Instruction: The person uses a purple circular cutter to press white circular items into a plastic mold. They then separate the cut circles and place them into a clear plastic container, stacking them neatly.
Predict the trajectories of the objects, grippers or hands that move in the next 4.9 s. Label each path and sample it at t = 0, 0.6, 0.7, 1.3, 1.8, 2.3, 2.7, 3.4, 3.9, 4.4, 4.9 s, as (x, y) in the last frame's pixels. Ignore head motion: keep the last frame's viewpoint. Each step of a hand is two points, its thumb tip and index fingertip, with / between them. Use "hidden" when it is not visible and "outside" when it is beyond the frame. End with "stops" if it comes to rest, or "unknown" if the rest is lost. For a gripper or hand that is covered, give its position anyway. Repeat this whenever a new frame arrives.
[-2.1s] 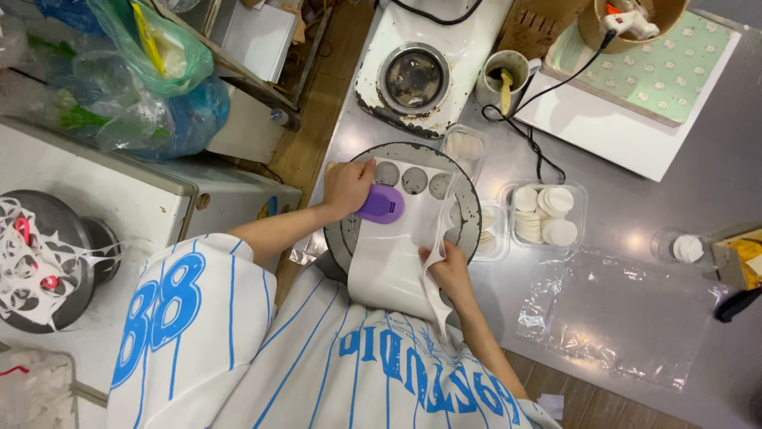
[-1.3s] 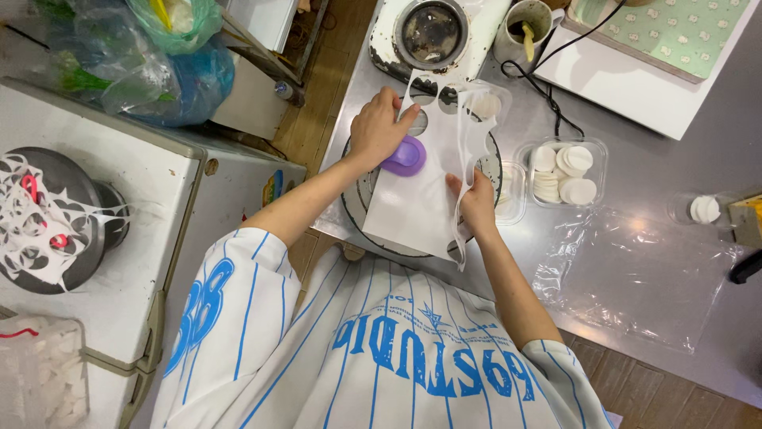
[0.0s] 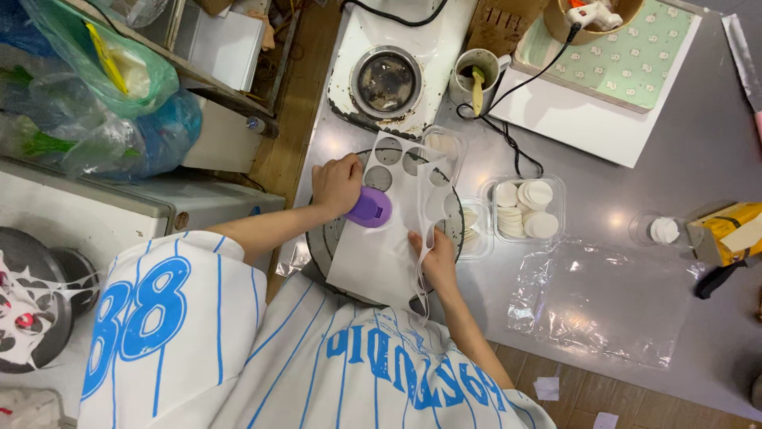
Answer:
white sheet with punched holes: (391, 232) (405, 214) (406, 213) (405, 217) (404, 213) (421, 189) (423, 184) (418, 176) (433, 186) (439, 188) (440, 206)
left hand: (359, 165)/(357, 171) (377, 170)/(361, 158) (378, 170)/(362, 157) (375, 170)/(365, 163) (375, 166)/(368, 167) (390, 163)/(373, 151) (385, 156)/(370, 150) (369, 158)/(362, 167) (382, 163)/(370, 171) (377, 165)/(363, 157) (369, 166)/(362, 167)
right hand: (410, 234)/(417, 239) (426, 206)/(429, 197) (425, 206)/(430, 198) (424, 214)/(428, 209) (426, 215)/(430, 207) (446, 193)/(447, 182) (448, 185)/(450, 177) (446, 191)/(447, 177) (452, 189)/(461, 176) (450, 209)/(465, 196) (456, 231)/(473, 218)

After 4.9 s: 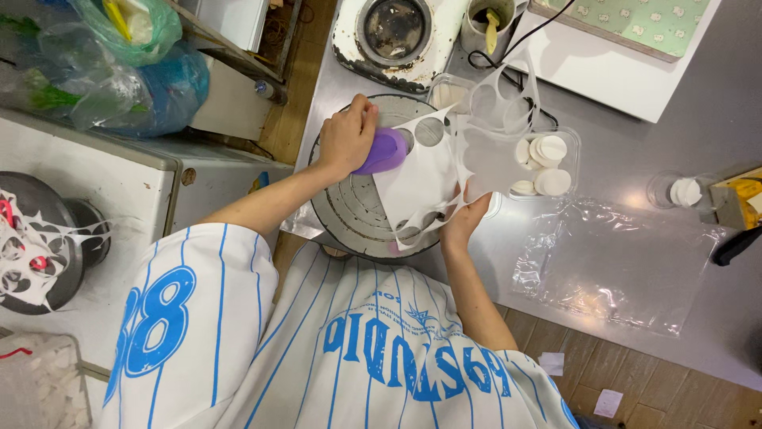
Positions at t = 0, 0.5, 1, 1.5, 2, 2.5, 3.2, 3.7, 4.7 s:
white sheet with punched holes: (450, 157) (456, 169) (491, 169) (475, 161) (472, 176) (469, 175) (483, 140) (481, 136) (468, 139)
left hand: (374, 108)/(368, 112) (374, 114)/(372, 124) (407, 109)/(389, 116) (401, 100)/(383, 97) (393, 104)/(382, 104) (382, 108)/(379, 117) (391, 104)/(378, 108) (392, 107)/(380, 112) (378, 110)/(376, 121)
right hand: (466, 183)/(484, 170) (452, 188)/(447, 200) (468, 194)/(473, 216) (437, 186)/(428, 208) (431, 197)/(423, 217) (425, 207)/(428, 196) (437, 171)/(441, 163) (433, 170)/(443, 156) (426, 176)/(439, 153)

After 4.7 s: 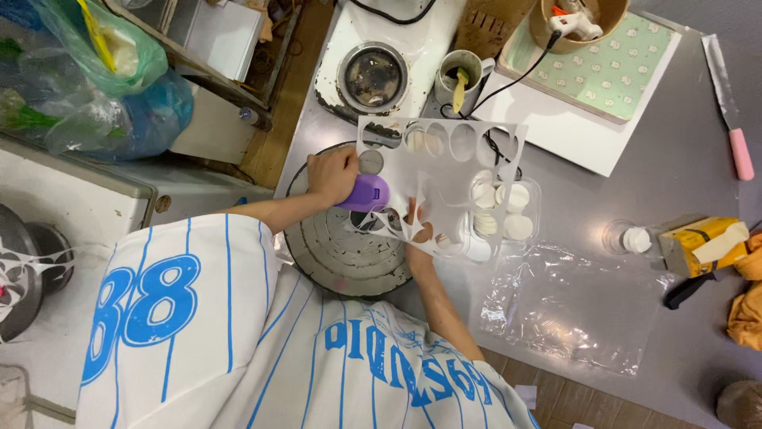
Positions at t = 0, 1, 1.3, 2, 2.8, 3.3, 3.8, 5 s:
purple circle punch: (363, 192) (354, 210) (354, 210) (354, 210) (372, 206) (354, 188) (338, 183) (319, 287)
white sheet with punched holes: (441, 186) (570, 305) (551, 331) (560, 308) (568, 319) stops
left hand: (356, 157)/(354, 165) (407, 309)/(424, 289) (445, 336)/(452, 325) (522, 313)/(511, 317) (390, 240)/(403, 212) (353, 183)/(344, 162) (331, 170)/(326, 152) (346, 211)/(356, 198)
right hand: (401, 217)/(414, 196) (508, 311)/(541, 293) (499, 336)/(518, 324) (521, 350)/(524, 338) (505, 345)/(506, 346) (424, 315)/(426, 311) (389, 296)/(393, 302) (367, 240)/(356, 221)

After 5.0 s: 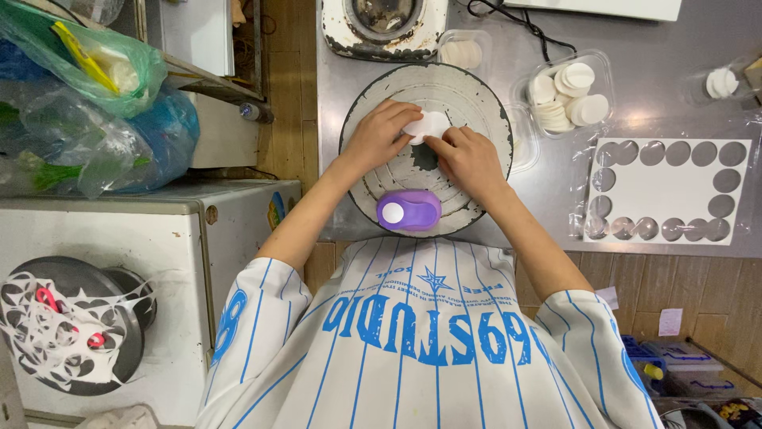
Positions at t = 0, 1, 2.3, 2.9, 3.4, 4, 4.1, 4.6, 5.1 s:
white cut circle: (417, 125) (487, 184) (615, 213) (614, 168) (538, 163) (513, 141) (513, 141) (513, 141) hidden
white cut circle: (436, 124) (436, 124) (436, 124) (436, 124) (436, 124) (429, 108) (422, 102) (450, 114) (571, 179)
white cut circle: hidden (438, 117) (438, 117) (438, 117) (438, 117) (438, 117) (436, 109) (450, 114) (601, 179)
left hand: (409, 136)/(418, 115) (494, 215)/(508, 195) (636, 225)/(631, 198) (630, 160)/(625, 151) (537, 199)/(520, 190) (431, 120)/(411, 99) (437, 115)/(391, 82) (455, 134)/(441, 103) (598, 177)/(565, 169)
right hand: (442, 158)/(427, 139) (517, 180)/(468, 165) (620, 219)/(621, 222) (620, 169)/(623, 167) (544, 156)/(545, 150) (521, 127)/(521, 126) (530, 135)/(528, 133) (571, 188)/(564, 183) (593, 189)/(588, 162)

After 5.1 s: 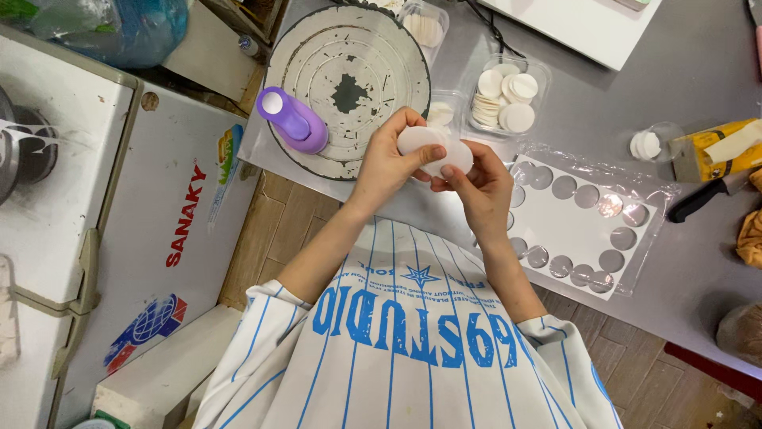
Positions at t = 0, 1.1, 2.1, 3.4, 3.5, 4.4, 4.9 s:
white cut circle: (420, 143) (452, 158) (423, 152) (505, 195) (500, 175) (481, 175) (480, 149)
white cut circle: (451, 157) (467, 164) (439, 199) (447, 201) stops
left hand: (442, 148)/(424, 137) (422, 139)/(461, 142) (424, 153)/(415, 149) (488, 220)/(483, 200) (483, 196)/(479, 173) (470, 165)/(456, 142) (479, 138)/(460, 110)
right hand: (447, 169)/(452, 143) (462, 166)/(465, 153) (442, 198)/(449, 187) (527, 211)/(502, 183) (511, 198)/(501, 171) (480, 177)/(480, 175) (479, 157)/(483, 149)

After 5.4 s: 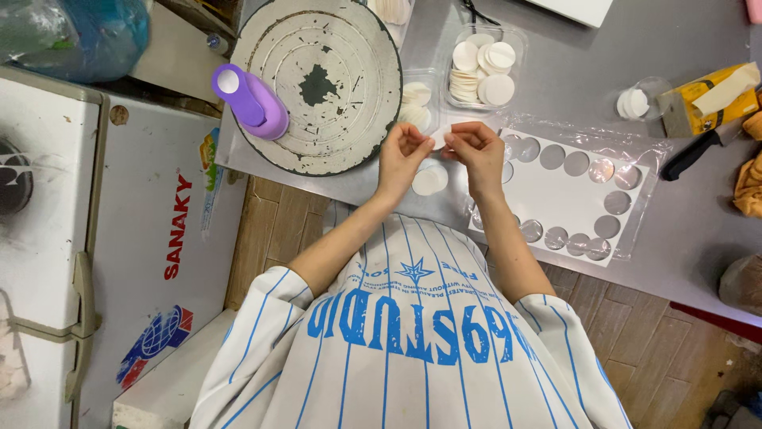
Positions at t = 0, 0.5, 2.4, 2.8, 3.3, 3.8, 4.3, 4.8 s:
white cut circle: (439, 138) (420, 118) hidden hidden hidden hidden hidden hidden
beige tissue: (726, 89) (726, 89) hidden hidden (585, 425) (503, 353) hidden hidden
left hand: (433, 138)/(420, 131) (427, 193)/(423, 165) (470, 229)/(472, 214) (475, 233)/(476, 217) (474, 231)/(476, 214) (412, 350)/(449, 291) outside outside
right hand: (449, 135)/(452, 127) (429, 114)/(430, 109) unknown

